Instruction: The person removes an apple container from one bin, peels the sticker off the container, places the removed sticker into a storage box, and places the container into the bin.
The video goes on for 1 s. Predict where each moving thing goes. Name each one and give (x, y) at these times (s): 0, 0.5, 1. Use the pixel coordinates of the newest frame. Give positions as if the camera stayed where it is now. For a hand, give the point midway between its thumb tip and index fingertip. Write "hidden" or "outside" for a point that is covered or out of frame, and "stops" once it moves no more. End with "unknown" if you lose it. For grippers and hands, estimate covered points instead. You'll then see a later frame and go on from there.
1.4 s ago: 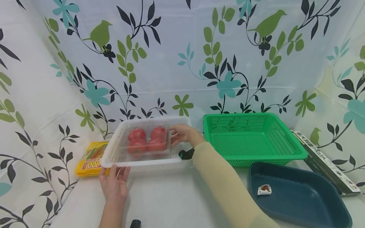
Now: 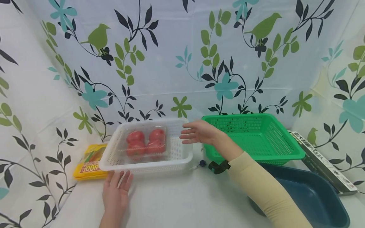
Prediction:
left hand: (111, 170) (135, 168) (149, 162)
right hand: (180, 126) (190, 134) (200, 142)

